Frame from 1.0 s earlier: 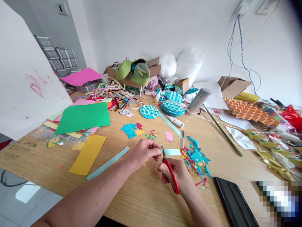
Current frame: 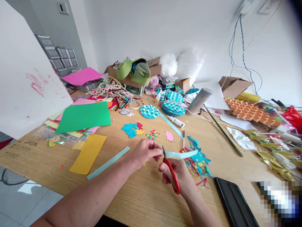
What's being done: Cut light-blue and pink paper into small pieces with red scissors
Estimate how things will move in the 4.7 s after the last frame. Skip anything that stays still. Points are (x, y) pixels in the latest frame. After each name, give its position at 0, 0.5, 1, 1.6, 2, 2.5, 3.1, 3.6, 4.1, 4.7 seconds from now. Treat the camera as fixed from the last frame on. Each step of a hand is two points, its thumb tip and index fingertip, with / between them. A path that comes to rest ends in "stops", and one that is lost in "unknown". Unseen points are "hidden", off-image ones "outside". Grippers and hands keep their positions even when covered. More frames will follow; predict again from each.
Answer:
red-handled scissors: (170, 168) (170, 169) (170, 169) (170, 169) (177, 165) (189, 159) (192, 160) (192, 159) (199, 158) (164, 189)
light-blue paper strip: (181, 155) (182, 158) (182, 160) (181, 161) (172, 179) stops
tiny light-blue paper cutout: hidden hidden hidden hidden (161, 148) (148, 152) (146, 153) hidden hidden hidden
left hand: (164, 151)/(161, 152) (163, 152)/(160, 152) (164, 151)/(161, 152) (163, 152)/(160, 152) (163, 149)/(160, 151) (146, 155)/(145, 157) (142, 153)/(142, 156) (143, 152)/(147, 154) (170, 160)/(174, 162) (115, 189)/(119, 189)
right hand: (156, 165)/(163, 178) (157, 164)/(163, 177) (156, 165)/(164, 177) (155, 165)/(165, 178) (163, 157)/(169, 171) (177, 148)/(175, 161) (181, 148)/(177, 160) (180, 148)/(177, 161) (188, 146)/(184, 151) (168, 190)/(164, 194)

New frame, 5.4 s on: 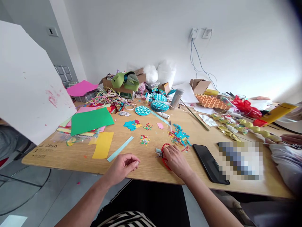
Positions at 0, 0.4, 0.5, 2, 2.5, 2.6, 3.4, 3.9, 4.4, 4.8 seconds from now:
red-handled scissors: (165, 155) (179, 146) (179, 146) (181, 127) (183, 127) (183, 127) (168, 137) (165, 139) stops
light-blue paper strip: (160, 152) (165, 152) (162, 151) (161, 132) (167, 125) (166, 124) (147, 124) (148, 124) stops
left hand: (139, 162)/(140, 164) (160, 146)/(160, 143) (166, 140)/(167, 139) (161, 132)/(162, 131) (172, 141)/(169, 141) (175, 141)/(170, 143) (156, 124)/(155, 126) (158, 126)/(157, 128) stops
right hand: (166, 152)/(165, 157) (167, 142)/(164, 142) (167, 141)/(165, 141) (171, 122)/(171, 130) (174, 124)/(174, 126) (175, 125)/(175, 127) (160, 132)/(160, 142) (157, 137)/(160, 145) stops

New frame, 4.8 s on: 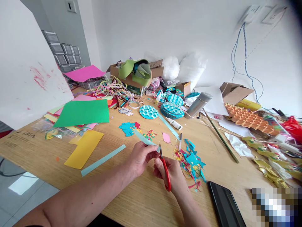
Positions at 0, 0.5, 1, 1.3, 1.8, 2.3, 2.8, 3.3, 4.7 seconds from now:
light-blue paper strip: (146, 140) (145, 140) (146, 141) (146, 141) (145, 140) (146, 140) (148, 138) (148, 138) (154, 141)

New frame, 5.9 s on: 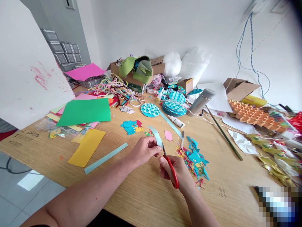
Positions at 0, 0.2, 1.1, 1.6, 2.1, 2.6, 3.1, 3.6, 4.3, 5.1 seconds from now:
light-blue paper strip: (157, 136) (156, 133) (159, 141) (160, 140) (161, 141) (162, 143) (164, 145) (164, 146) (164, 147) (169, 149)

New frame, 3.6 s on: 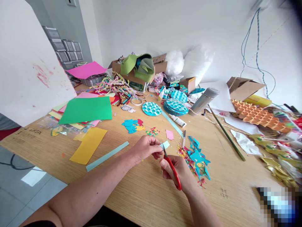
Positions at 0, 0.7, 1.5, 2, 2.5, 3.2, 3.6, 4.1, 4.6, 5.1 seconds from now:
light-blue paper strip: (166, 145) (166, 146) (171, 148) (172, 147) (176, 152) (176, 153) (176, 153) (171, 154) stops

